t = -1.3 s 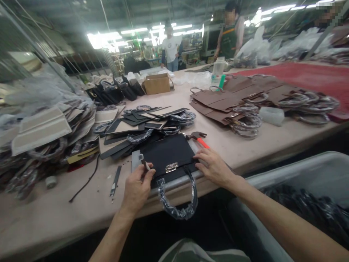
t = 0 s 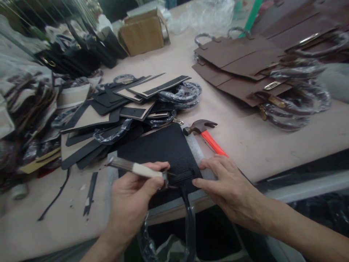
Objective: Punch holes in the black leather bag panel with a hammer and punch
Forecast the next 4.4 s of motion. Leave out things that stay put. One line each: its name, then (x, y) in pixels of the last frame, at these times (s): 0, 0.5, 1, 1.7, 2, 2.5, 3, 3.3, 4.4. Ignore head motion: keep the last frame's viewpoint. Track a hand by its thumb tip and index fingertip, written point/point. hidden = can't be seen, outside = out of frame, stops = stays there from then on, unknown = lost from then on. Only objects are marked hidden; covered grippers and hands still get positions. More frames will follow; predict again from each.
claw hammer with red and black handle: (218, 149) (218, 149) (218, 149) (218, 149) (218, 149) (228, 161) (238, 164) hidden hidden
two-pronged metal punch: (139, 170) (160, 163) (164, 169) (165, 171) (168, 171) (174, 168) (184, 160) stops
left hand: (161, 172)/(159, 166) (178, 168)/(178, 163) (180, 172)/(181, 169) (182, 173)/(182, 171) (183, 174)/(184, 173) (186, 176)/(188, 174) (188, 175)/(192, 173) stops
right hand: (212, 186)/(193, 184) (211, 185)/(193, 184) (211, 185)/(193, 184) (217, 193)/(194, 186) (226, 190)/(211, 187) (232, 168)/(233, 160) (226, 158)/(229, 165) unknown

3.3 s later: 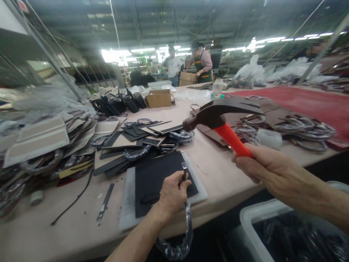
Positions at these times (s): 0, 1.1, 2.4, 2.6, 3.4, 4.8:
claw hammer with red and black handle: (240, 149) hidden (219, 170) stops
two-pronged metal punch: (185, 172) (185, 171) (115, 171) (86, 178) (89, 194) (89, 194)
left hand: (187, 181)/(190, 180) (187, 181)/(189, 181) (123, 171)/(122, 176) (101, 183)/(101, 189) (149, 202)/(148, 202) (124, 195)/(128, 189)

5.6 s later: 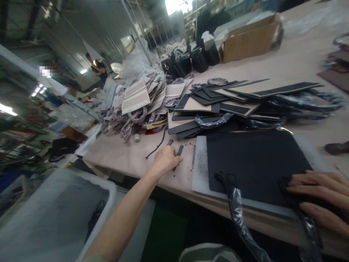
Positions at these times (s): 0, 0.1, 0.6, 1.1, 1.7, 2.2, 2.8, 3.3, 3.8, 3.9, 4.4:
claw hammer with red and black handle: (338, 148) (338, 148) (338, 148) (338, 148) (338, 148) (338, 148) outside outside hidden hidden hidden
flat dark steel punch: (179, 154) (180, 154) (186, 149) (244, 160) (249, 172) (249, 173) (259, 176) (264, 177) (262, 173) (261, 174) (260, 176)
left hand: (180, 159)/(176, 159) (179, 159)/(176, 160) (192, 152)/(185, 151) (247, 168)/(244, 162) (248, 177)/(252, 173) (247, 179)/(254, 175) (254, 181)/(262, 179) (259, 183)/(268, 182) (257, 182)/(266, 182) stops
right hand: (304, 204)/(290, 191) (305, 203)/(290, 190) (309, 205)/(295, 197) (308, 205)/(296, 196) (310, 206)/(297, 197) (318, 209)/(302, 199) outside outside unknown

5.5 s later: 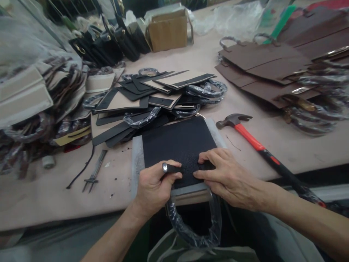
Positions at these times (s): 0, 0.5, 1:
flat dark steel punch: (172, 168) (170, 168) (180, 166)
left hand: (178, 169)/(182, 168) (178, 169)/(181, 165) (186, 167)/(188, 165)

